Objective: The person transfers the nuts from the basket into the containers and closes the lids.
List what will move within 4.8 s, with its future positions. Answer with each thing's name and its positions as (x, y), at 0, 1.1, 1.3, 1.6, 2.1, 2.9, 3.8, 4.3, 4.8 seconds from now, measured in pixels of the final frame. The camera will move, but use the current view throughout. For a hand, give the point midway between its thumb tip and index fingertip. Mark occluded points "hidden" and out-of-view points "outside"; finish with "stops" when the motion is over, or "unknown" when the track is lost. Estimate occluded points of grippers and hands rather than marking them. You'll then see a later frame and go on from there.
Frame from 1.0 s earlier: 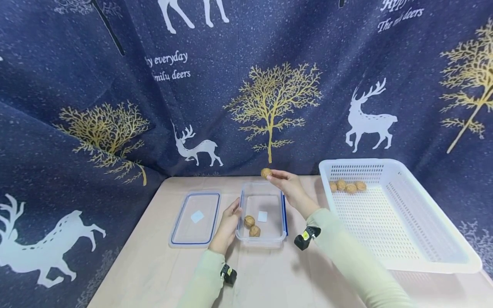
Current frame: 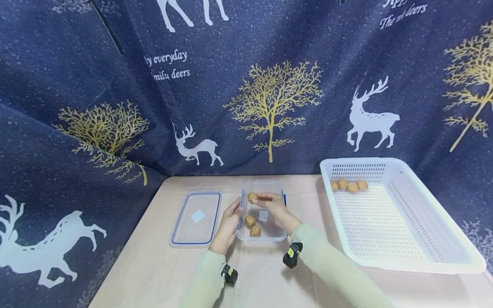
brown walnut: (253, 198) (250, 210) stops
right hand: (254, 199) (252, 210) (252, 210) (254, 207) (255, 190) (283, 158) (329, 146) (350, 151) (362, 162)

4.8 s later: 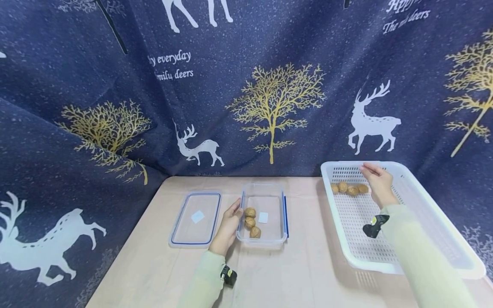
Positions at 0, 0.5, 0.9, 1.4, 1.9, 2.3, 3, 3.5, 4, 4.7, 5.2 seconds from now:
brown walnut: (363, 188) (363, 188) (363, 188) (363, 189) (363, 189) (365, 186) (364, 175) (359, 169) (345, 161) (317, 156) (296, 160)
right hand: (363, 165) (366, 179) (366, 185) (365, 188) (365, 189) (368, 186) (368, 175) (362, 168) (349, 160) (322, 154) (299, 160)

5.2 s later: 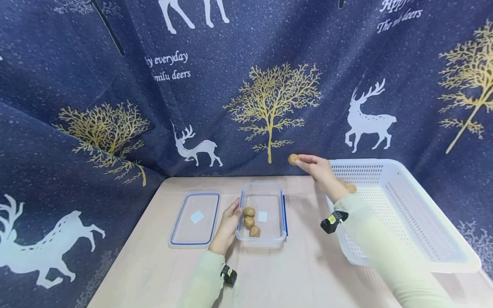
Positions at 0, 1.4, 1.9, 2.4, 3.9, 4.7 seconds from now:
brown walnut: (293, 159) (257, 196) (252, 205) (253, 210) (255, 217) (255, 217)
right hand: (297, 159) (259, 196) (255, 206) (254, 210) (259, 197) (278, 166)

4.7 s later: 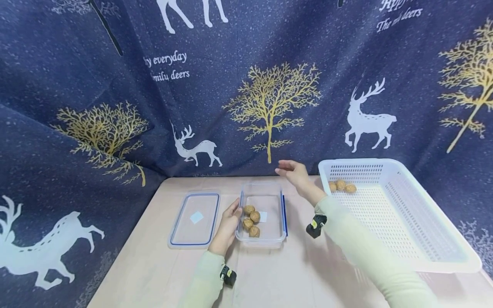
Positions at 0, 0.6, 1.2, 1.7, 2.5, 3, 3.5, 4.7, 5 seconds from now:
brown walnut: (350, 188) (350, 188) (350, 188) (350, 188) (350, 188) (350, 189) (352, 189) (347, 171) (343, 166)
right hand: (277, 166) (312, 151) (346, 155) (355, 165) (354, 183) (352, 189) (355, 188) (352, 169) (347, 163)

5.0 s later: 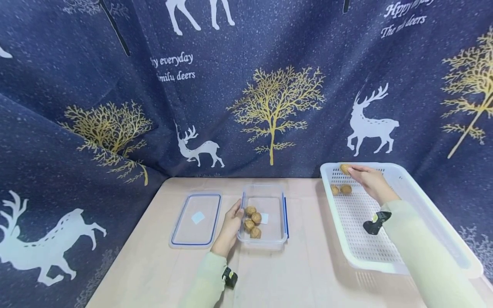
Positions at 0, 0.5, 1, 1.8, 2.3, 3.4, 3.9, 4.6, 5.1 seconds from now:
brown walnut: (345, 169) (331, 160) (311, 160) (276, 171) (264, 182) (254, 200) (255, 201) (252, 199) (252, 199)
right hand: (349, 167) (335, 159) (316, 159) (280, 170) (266, 183) (255, 199) (256, 201) (256, 200) (258, 189)

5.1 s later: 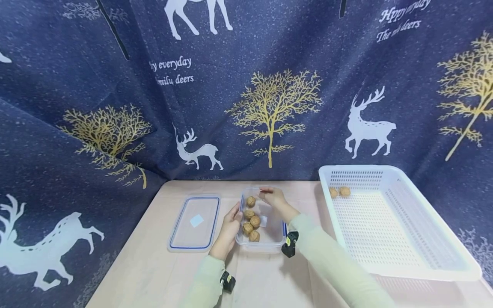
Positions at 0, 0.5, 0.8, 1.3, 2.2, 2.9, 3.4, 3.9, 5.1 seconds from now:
right hand: (256, 191) (271, 174) (283, 165) (308, 157) (343, 163) (348, 174) (347, 183) (346, 190) (345, 183)

